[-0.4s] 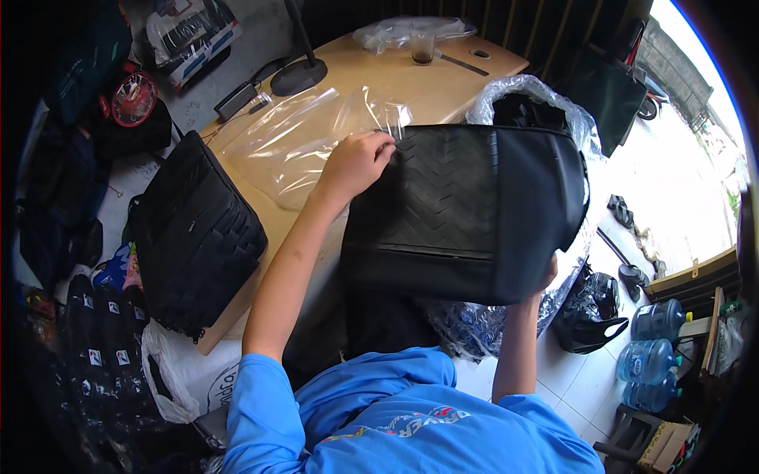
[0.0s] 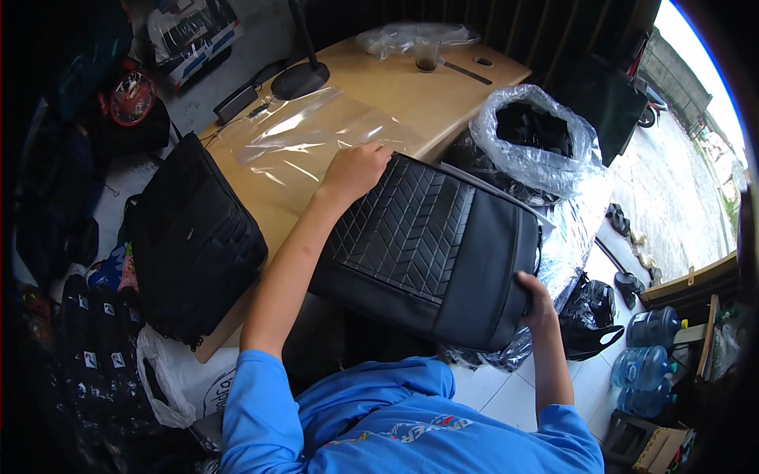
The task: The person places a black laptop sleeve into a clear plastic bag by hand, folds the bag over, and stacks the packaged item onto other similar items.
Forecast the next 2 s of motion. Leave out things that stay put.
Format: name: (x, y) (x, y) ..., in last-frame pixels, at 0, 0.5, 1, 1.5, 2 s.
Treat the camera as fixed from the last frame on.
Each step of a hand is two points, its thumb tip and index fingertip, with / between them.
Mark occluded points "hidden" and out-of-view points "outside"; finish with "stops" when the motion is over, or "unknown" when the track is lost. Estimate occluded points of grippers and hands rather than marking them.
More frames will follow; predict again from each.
black chevron-patterned laptop sleeve: (429, 251) (438, 229) (452, 219) (467, 210) (439, 255)
flat clear plastic bag: (318, 145) (302, 134) (304, 140) (320, 134) (308, 145)
left hand: (385, 155)/(388, 150) (374, 129)/(390, 122) (378, 142)/(390, 131) (337, 174)/(356, 151) (332, 164)/(336, 153)
right hand: (529, 267)/(510, 264) (531, 271)/(515, 265) (540, 254)/(528, 250) (547, 254)/(530, 246) (547, 282)/(526, 282)

